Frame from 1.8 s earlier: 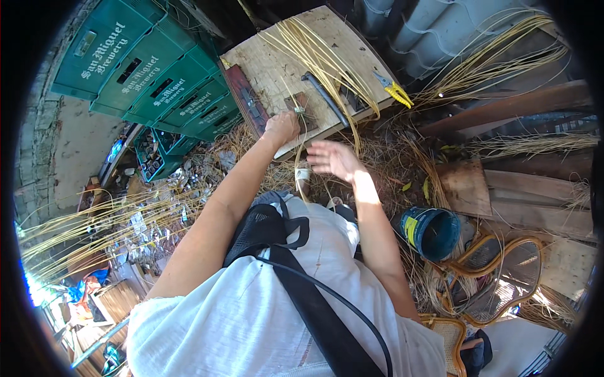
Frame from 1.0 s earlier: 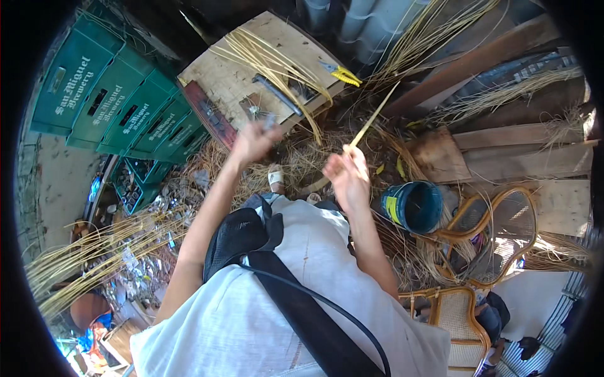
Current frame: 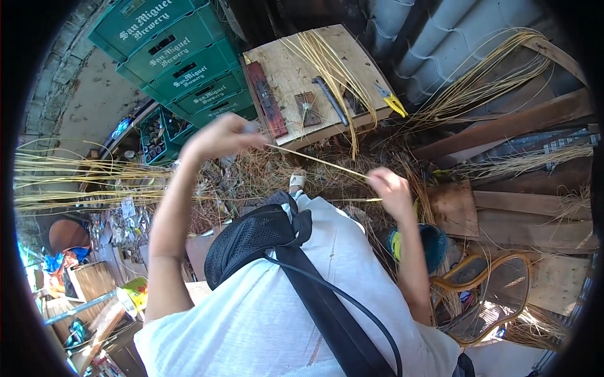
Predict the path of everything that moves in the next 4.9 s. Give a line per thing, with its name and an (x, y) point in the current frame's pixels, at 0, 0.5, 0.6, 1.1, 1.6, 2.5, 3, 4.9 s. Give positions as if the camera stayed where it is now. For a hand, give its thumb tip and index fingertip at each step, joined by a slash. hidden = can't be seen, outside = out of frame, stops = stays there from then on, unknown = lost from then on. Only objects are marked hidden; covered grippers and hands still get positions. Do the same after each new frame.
small metal knife: (250, 128) (279, 60) (284, 50) (307, 10) (286, 119) (297, 103) (303, 109) (303, 115)
long thin rattan strip: (319, 161) (358, 138) (363, 136) (309, 69) (293, 88) (299, 80) (294, 78) (315, 141)
left hand: (263, 142)/(252, 146) outside unknown
right hand: (373, 178)/(372, 175) (404, 246)/(403, 245) (384, 231)/(382, 230) (323, 116)/(324, 120) (308, 116)/(315, 117) (311, 106)/(314, 112) (311, 107)/(316, 111) (329, 181)/(328, 184)

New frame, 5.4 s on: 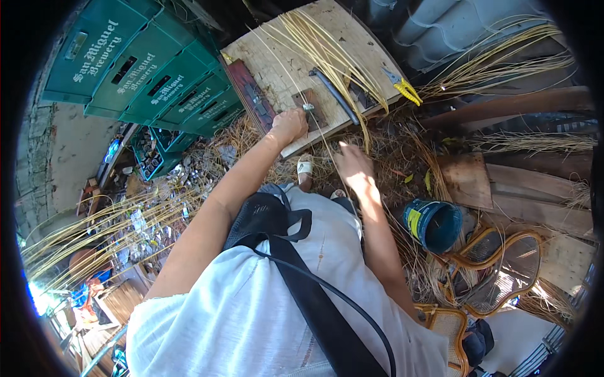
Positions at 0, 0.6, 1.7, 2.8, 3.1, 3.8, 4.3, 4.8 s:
small metal knife: (306, 111) (305, 115) hidden hidden (91, 357) (161, 266) (171, 252) (186, 232)
long thin rattan strip: (326, 144) (334, 168) hidden hidden hidden (194, 164) hidden hidden
right hand: (343, 162)/(346, 152) (379, 275)/(379, 275) (411, 257)/(411, 257) unknown

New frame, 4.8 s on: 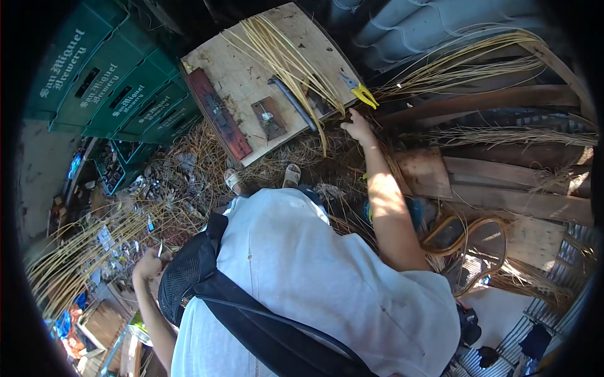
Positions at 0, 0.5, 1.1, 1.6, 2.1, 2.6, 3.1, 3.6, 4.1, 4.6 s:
small metal knife: (160, 251) (280, 108) (304, 129) (292, 107) (222, 94) (237, 88) (248, 119) (241, 116) (255, 119) (266, 122)
long thin rattan strip: hidden hidden (332, 57) (269, 76) (254, 117) (257, 95) (251, 84) (272, 77) (251, 82) (250, 88)
bunch of rattan strips: (288, 64) (280, 65) (273, 66) (280, 68) (287, 67) (291, 70) stops
left hand: (171, 254)/(169, 261) (302, 113)/(298, 121) (314, 111)/(322, 116) (306, 105)/(310, 104) (243, 97)/(247, 95) (253, 88)/(253, 89) (253, 126)/(248, 129) (246, 124)/(245, 132) (253, 121)/(251, 125) (266, 127)/(257, 128)
right hand: (341, 122)/(347, 110) (336, 116)/(335, 116) (355, 92)/(354, 94) (328, 114)/(327, 116) (353, 132)/(357, 125) (278, 126)/(281, 129) (274, 124)/(281, 122) (296, 115)/(304, 112) (275, 119)/(279, 121) (277, 136)/(281, 137)

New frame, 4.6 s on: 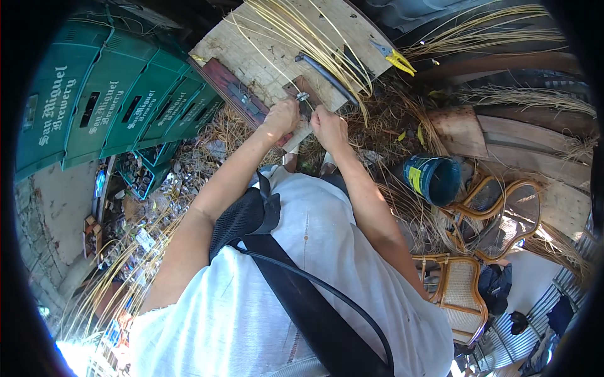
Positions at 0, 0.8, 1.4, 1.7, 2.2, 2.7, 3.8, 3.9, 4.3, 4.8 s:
small metal knife: (298, 101) (297, 100) (297, 96) (297, 98) (296, 96) (296, 98) (293, 97) (292, 99) (293, 108) (273, 191)
long thin rattan strip: (276, 69) (321, 130) (311, 109) (337, 149) (314, 112) (324, 133) (316, 122) (329, 142) (347, 152) (382, 174)
left hand: (299, 107)/(290, 108) (295, 112)/(288, 108) (298, 111)/(290, 107) (297, 109)/(290, 107) (295, 106)/(289, 105) (296, 110)/(289, 107) (296, 108)/(287, 105) (295, 109)/(286, 106) (301, 119)/(292, 122) (294, 200)/(290, 198)
right hand: (314, 116)/(319, 116) (377, 216)/(376, 214) (324, 126)/(325, 126) (395, 248)/(396, 246) (331, 130)/(330, 131) (355, 172)/(356, 161) (335, 148)/(334, 146) (371, 199)/(369, 195) (417, 223)/(418, 219) (521, 167)/(520, 172)

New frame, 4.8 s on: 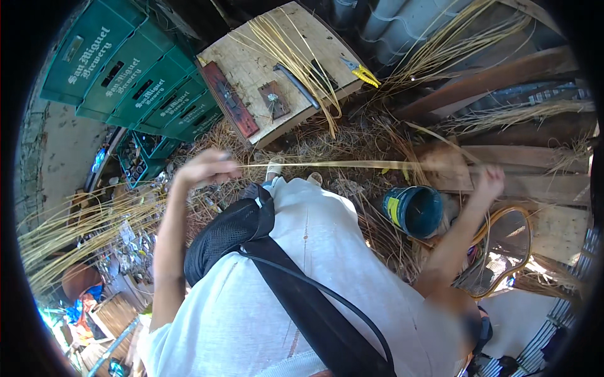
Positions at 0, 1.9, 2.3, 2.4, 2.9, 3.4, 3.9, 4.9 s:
small metal knife: (225, 156) hidden hidden hidden (264, 103) (275, 107) (276, 108) (272, 103)
long thin rattan strip: (330, 164) (293, 7) (295, 100) (294, 98) (271, 83) (271, 86) (314, 167) (314, 167)
right hand: (501, 178)/(500, 184) (376, 204)/(374, 204) (334, 152)/(330, 154) (312, 129)/(311, 130) (280, 100)/(285, 104) (285, 117)/(289, 123) (365, 272)/(368, 269) (378, 284)/(377, 288)

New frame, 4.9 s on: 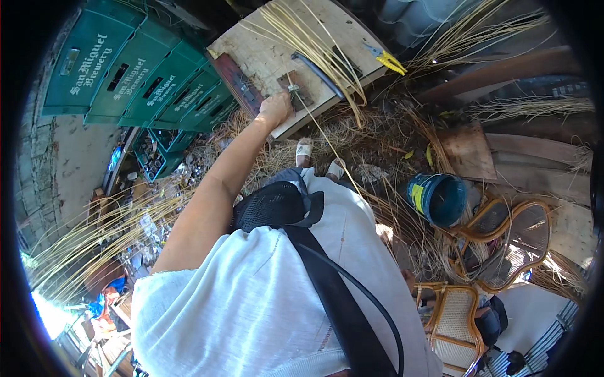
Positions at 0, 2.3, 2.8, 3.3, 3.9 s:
small metal knife: (291, 91) (314, 98) (291, 85) (288, 52) (279, 56)
left hand: (288, 100)/(284, 99) (323, 101)/(315, 110) (304, 80)/(302, 83) (298, 59)/(297, 67) (292, 61)/(292, 65)

